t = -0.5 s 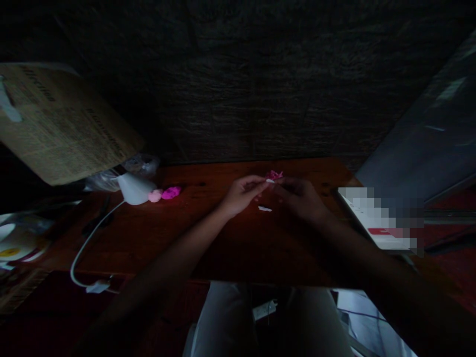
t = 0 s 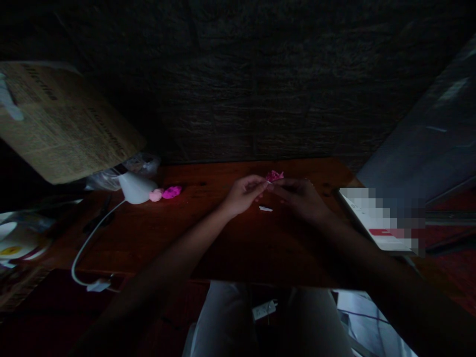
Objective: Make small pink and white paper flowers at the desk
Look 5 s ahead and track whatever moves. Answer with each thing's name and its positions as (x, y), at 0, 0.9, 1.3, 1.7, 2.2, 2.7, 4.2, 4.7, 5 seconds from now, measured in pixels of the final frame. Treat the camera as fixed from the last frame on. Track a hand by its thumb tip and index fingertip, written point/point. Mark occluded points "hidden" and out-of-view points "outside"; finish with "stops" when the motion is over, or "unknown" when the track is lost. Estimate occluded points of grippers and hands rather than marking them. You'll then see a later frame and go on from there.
rolled white paper flower bud: (266, 208) (266, 208) (266, 206) (266, 204) (266, 202) (266, 194) (263, 179) stops
small white paper petal: (269, 183) (271, 182) (276, 179) (274, 183) (277, 181) (278, 178) (271, 181) stops
left hand: (271, 185)/(267, 186) (269, 192)/(270, 194) (274, 213)/(273, 207) (272, 207)/(273, 207) (275, 197)/(276, 197) (269, 194)/(273, 191) (268, 184)/(264, 177) stops
right hand: (267, 187)/(264, 190) (272, 182)/(269, 187) (274, 177)/(270, 181) (273, 180)/(269, 184) (276, 178)/(272, 187) (279, 178)/(274, 174) (271, 184)/(268, 183) stops

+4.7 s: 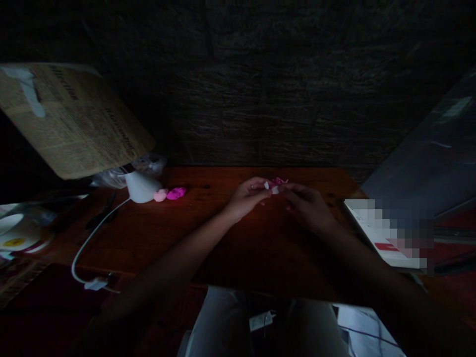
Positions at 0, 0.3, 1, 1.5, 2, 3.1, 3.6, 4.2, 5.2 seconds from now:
rolled white paper flower bud: (266, 185) (266, 186) (266, 186) (267, 185) (268, 183) (273, 191) (274, 189) stops
right hand: (277, 189)/(273, 191) (278, 189)/(273, 192) (275, 191)/(271, 191) (274, 194)/(270, 192) (276, 193)/(274, 188) (280, 187)/(278, 192) (281, 187)/(278, 190) (280, 191)/(280, 183) (281, 189)/(279, 184)

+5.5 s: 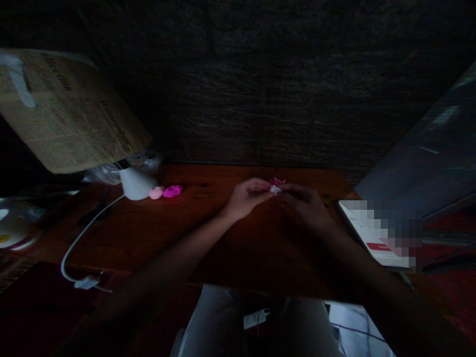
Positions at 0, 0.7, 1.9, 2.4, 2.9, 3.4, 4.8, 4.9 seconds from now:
left hand: (276, 196)/(271, 189) (276, 197)/(270, 190) (274, 194)/(269, 191) (273, 193)/(269, 192) (274, 191)/(269, 183) (274, 191)/(270, 184) (269, 186)/(270, 184) (271, 187)/(271, 183)

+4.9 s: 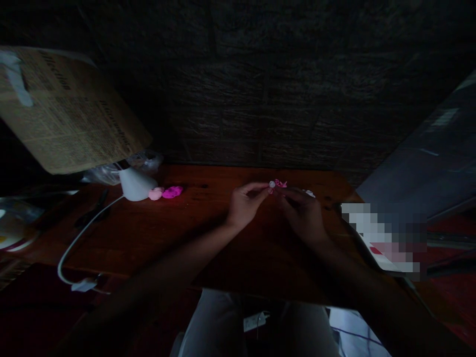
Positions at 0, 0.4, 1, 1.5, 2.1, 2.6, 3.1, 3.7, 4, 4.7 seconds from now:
rolled white paper flower bud: (271, 185) (270, 184) (273, 184) (274, 185) (272, 187) (272, 189) (272, 190) (271, 191) (269, 194) (263, 211)
left hand: (272, 189)/(272, 185) (270, 187)/(270, 183) (273, 187)/(271, 186) (275, 191)/(274, 184) (275, 193)/(274, 186) (277, 196)/(275, 188) (279, 197)/(274, 188) (277, 199)/(274, 190) (276, 202)/(271, 194) (248, 205)/(248, 199)
right hand: (277, 195)/(269, 189) (276, 196)/(267, 186) (276, 193)/(273, 186) (277, 193)/(276, 188) (279, 193)/(275, 189) (279, 194)/(275, 192) (277, 197)/(275, 190) (277, 199)/(272, 193) (276, 200)/(270, 194) (268, 214)/(264, 215)

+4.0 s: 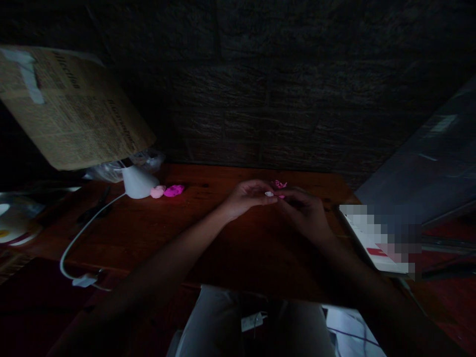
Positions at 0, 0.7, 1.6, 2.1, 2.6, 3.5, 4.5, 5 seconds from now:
rolled white paper flower bud: (270, 194) (264, 212) (270, 192) (271, 192) (263, 213) stops
white tissue paper sheet: hidden (246, 203) (246, 203) (246, 203) (248, 200) (261, 206) stops
left hand: (277, 202)/(271, 194) (249, 205)/(248, 199) (271, 199)/(270, 189) (272, 199)/(271, 190) (249, 199)/(249, 197) (270, 204)/(271, 201) (274, 201)/(270, 193) (274, 202)/(268, 195)
right hand: (276, 200)/(270, 194) (268, 215)/(265, 215) (274, 200)/(275, 196) (274, 200)/(274, 196) (268, 215)/(264, 216) (271, 205)/(268, 204) (275, 194)/(274, 196) (273, 197)/(271, 196)

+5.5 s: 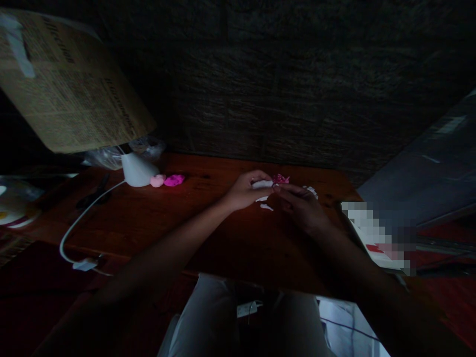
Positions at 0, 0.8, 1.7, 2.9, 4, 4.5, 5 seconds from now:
white tissue paper sheet: (263, 190) (248, 192) (259, 197) (249, 189) hidden hidden hidden
small white paper petal: hidden hidden (272, 198) (277, 197) (276, 191) stops
left hand: (276, 191)/(271, 185) (253, 194)/(257, 191) (267, 196)/(268, 185) (255, 191)/(259, 188) (278, 192)/(278, 189) (278, 194)/(280, 190) (278, 198)/(281, 191)

